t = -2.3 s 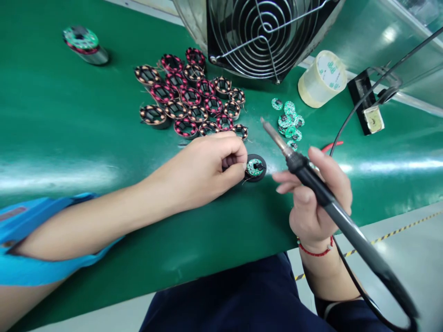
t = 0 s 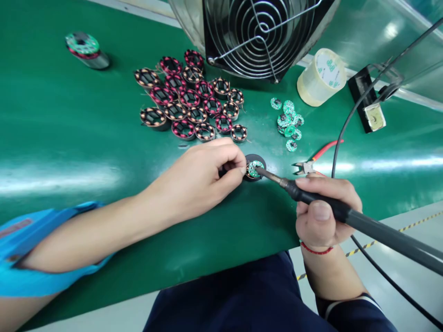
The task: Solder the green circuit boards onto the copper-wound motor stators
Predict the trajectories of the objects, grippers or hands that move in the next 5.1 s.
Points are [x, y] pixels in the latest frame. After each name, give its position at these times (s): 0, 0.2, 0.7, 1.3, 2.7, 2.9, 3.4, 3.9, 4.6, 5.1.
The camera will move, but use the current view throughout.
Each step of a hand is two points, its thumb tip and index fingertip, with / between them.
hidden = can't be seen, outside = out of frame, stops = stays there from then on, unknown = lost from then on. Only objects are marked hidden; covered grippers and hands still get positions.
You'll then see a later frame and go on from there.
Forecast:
soldering iron: [346, 215] [344, 215] [342, 211] [284, 178] [283, 183] [286, 187] [300, 177] [293, 177] [310, 181] [301, 178]
copper-wound stator with green circuit board: [255, 170] [255, 170] [254, 169] [256, 170] [255, 176] [248, 167] [72, 57] [62, 58] stops
copper-wound stator: [154, 117] [154, 117] [154, 117] [154, 117] [154, 117] [154, 117] [154, 117] [146, 121] [280, 166] [274, 173]
left hand: [242, 166]/[237, 179] [241, 165]/[237, 178] [240, 165]/[238, 177] [245, 174]/[247, 171] [262, 173]/[274, 178] [253, 163]/[258, 155] [81, 66]/[70, 66] [173, 135]/[162, 131] [267, 183]/[258, 171] [257, 164]/[247, 169]
right hand: [309, 206]/[286, 178] [307, 205]/[287, 182] [305, 200]/[290, 168] [257, 177]/[255, 148] [259, 183]/[251, 164] [257, 187]/[261, 162] [272, 178]/[285, 151] [269, 179]/[269, 153] [271, 181]/[294, 142] [268, 183]/[281, 150]

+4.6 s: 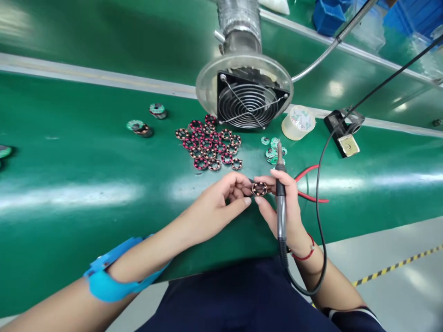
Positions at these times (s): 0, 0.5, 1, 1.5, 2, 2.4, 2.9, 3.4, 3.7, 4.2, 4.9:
soldering iron: [281, 198] [275, 196] [272, 196] [271, 194] [287, 183] [288, 170] [279, 177] [280, 176] [262, 190] [265, 182] [262, 187]
copper-wound stator: [260, 188] [257, 193] [254, 195] [254, 190] [247, 189] [247, 188] [249, 190] [248, 187] [242, 188] [246, 191] [247, 191]
round green circuit board: hidden hidden hidden hidden hidden [277, 170] [270, 175] [269, 177] [244, 191] [249, 187] [248, 188]
left hand: [251, 200]/[247, 191] [245, 186]/[240, 190] [237, 188]/[229, 191] [224, 169]/[219, 178] [239, 166]/[242, 167] [247, 188]/[252, 178] [251, 193]/[253, 188] [245, 197]/[255, 180] [232, 189]/[244, 182] [242, 183]/[244, 189] [243, 184]/[241, 188]
right hand: [256, 198]/[267, 173] [254, 200]/[259, 178] [254, 200]/[253, 181] [251, 195]/[248, 179] [273, 184]/[273, 166] [277, 175]/[279, 154] [273, 181]/[264, 162] [269, 182]/[264, 162] [248, 195]/[245, 172] [248, 192]/[248, 168] [251, 186]/[243, 175]

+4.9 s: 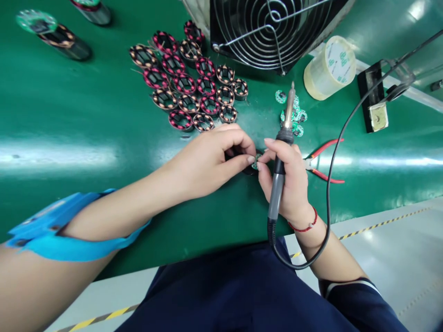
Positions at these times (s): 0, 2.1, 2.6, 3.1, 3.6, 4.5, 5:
soldering iron: [280, 162] [317, 210] [276, 170] [282, 177] [282, 182] hidden hidden
right hand: [262, 160]/[257, 144] [290, 196]/[305, 166] [259, 166]/[251, 137] [260, 177]/[256, 146] [268, 170]/[259, 149] unknown

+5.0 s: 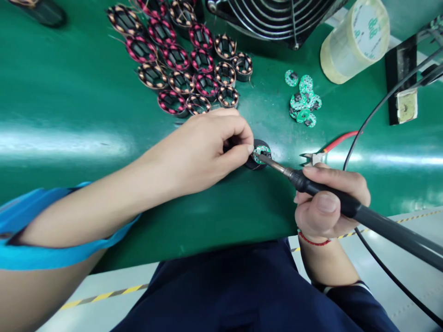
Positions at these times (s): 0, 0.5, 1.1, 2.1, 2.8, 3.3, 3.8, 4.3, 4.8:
soldering iron: hidden [341, 190] [280, 162] [285, 183] [349, 193] [351, 196] [352, 199] [290, 164] [303, 172]
round green circuit board: [262, 154] [261, 154] [254, 159] hidden [263, 159] [262, 159] [261, 159] [259, 157] [269, 160]
left hand: [247, 145]/[241, 155] [247, 145]/[242, 155] [240, 144]/[238, 151] [254, 157]/[251, 167] [242, 152]/[243, 163] [242, 152]/[242, 163] [241, 152]/[242, 161] [244, 152]/[244, 160] [262, 160]/[259, 158]

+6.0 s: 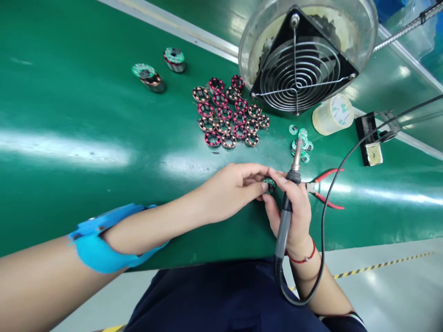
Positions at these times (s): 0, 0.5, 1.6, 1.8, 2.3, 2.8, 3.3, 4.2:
soldering iron: [289, 201] [301, 198] [294, 193] [299, 199] [295, 200] [282, 197] [282, 198] [324, 164]
copper-wound stator: [268, 186] [164, 103] [175, 94] stops
round green circuit board: [269, 184] [158, 99] [170, 88] stops
copper-wound stator: [206, 124] [206, 124] [274, 184] [276, 190] [273, 190] [269, 195] [266, 199] [269, 180]
left hand: [273, 187]/[280, 188] [209, 131]/[208, 121] [267, 186]/[265, 176] [271, 185]/[264, 179] [257, 166]/[245, 179] [263, 187]/[251, 205] [262, 188]/[248, 198] [264, 187]/[272, 178]
right hand: [267, 194]/[272, 175] [277, 195]/[291, 175] [270, 192]/[284, 171] [270, 198]/[288, 180] [268, 198]/[282, 179] [260, 199]/[260, 181] [260, 205]/[257, 185] [305, 166]/[314, 149]

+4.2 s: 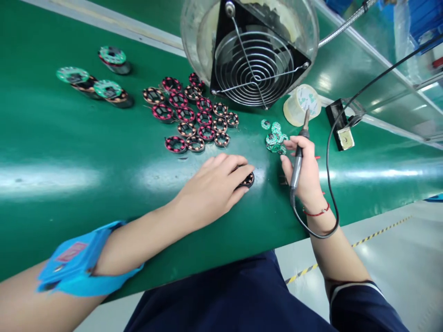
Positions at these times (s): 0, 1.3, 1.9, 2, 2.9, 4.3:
soldering iron: [300, 154] [269, 186] [266, 189] [266, 188] [255, 190] [259, 191]
round green circuit board: [282, 149] [237, 179] [236, 186] [236, 188] [234, 195] [243, 199]
left hand: [244, 185]/[252, 175] [233, 170]/[229, 185] [222, 178]/[228, 189] [225, 180]/[227, 191] [231, 194]/[224, 201] [230, 194]/[227, 205]
right hand: [283, 158]/[287, 140] [240, 189]/[244, 161] [239, 188]/[249, 161] [240, 186]/[248, 160] [239, 193]/[228, 175] [238, 193]/[232, 166]

